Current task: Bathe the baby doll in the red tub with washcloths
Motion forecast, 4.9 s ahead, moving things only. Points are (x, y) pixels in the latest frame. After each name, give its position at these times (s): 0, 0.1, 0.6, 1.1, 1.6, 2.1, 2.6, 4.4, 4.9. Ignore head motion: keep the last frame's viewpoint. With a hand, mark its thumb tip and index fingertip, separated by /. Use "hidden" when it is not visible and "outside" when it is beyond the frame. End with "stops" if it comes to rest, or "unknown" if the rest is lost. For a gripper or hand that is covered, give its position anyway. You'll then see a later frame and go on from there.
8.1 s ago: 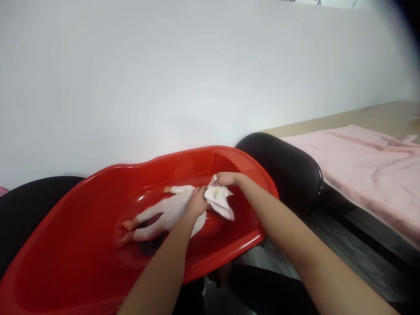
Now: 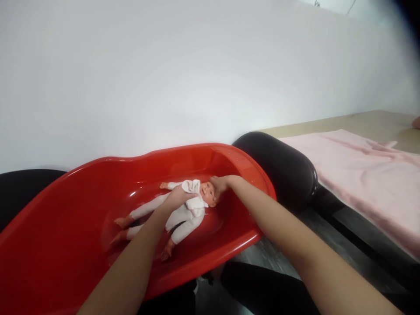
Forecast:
white washcloth: (193, 193) (194, 196) (195, 193) (189, 187) (188, 191) (155, 196) (173, 186) (179, 194) (148, 200)
left hand: (198, 196)/(195, 190) (200, 195)/(197, 191) (196, 187)/(191, 192) (191, 187)/(187, 186) (187, 194)/(190, 185) (156, 197)/(155, 192) (169, 191)/(171, 178) (181, 199)/(185, 190) (149, 202)/(151, 196)

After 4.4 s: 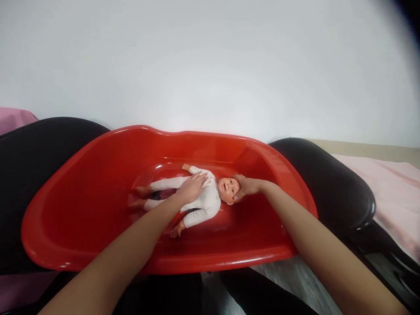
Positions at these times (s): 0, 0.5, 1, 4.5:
white washcloth: (204, 179) (172, 176) (179, 162) (190, 168)
left hand: (205, 185)/(210, 177) (173, 177)/(174, 173) (183, 163)/(182, 159) (191, 166)/(193, 161)

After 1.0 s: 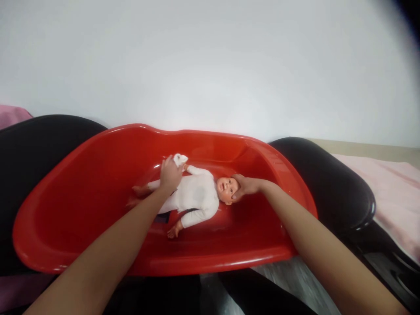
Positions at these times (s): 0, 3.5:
white washcloth: (178, 161) (189, 167)
left hand: (182, 163)/(181, 158) (190, 165)/(192, 161)

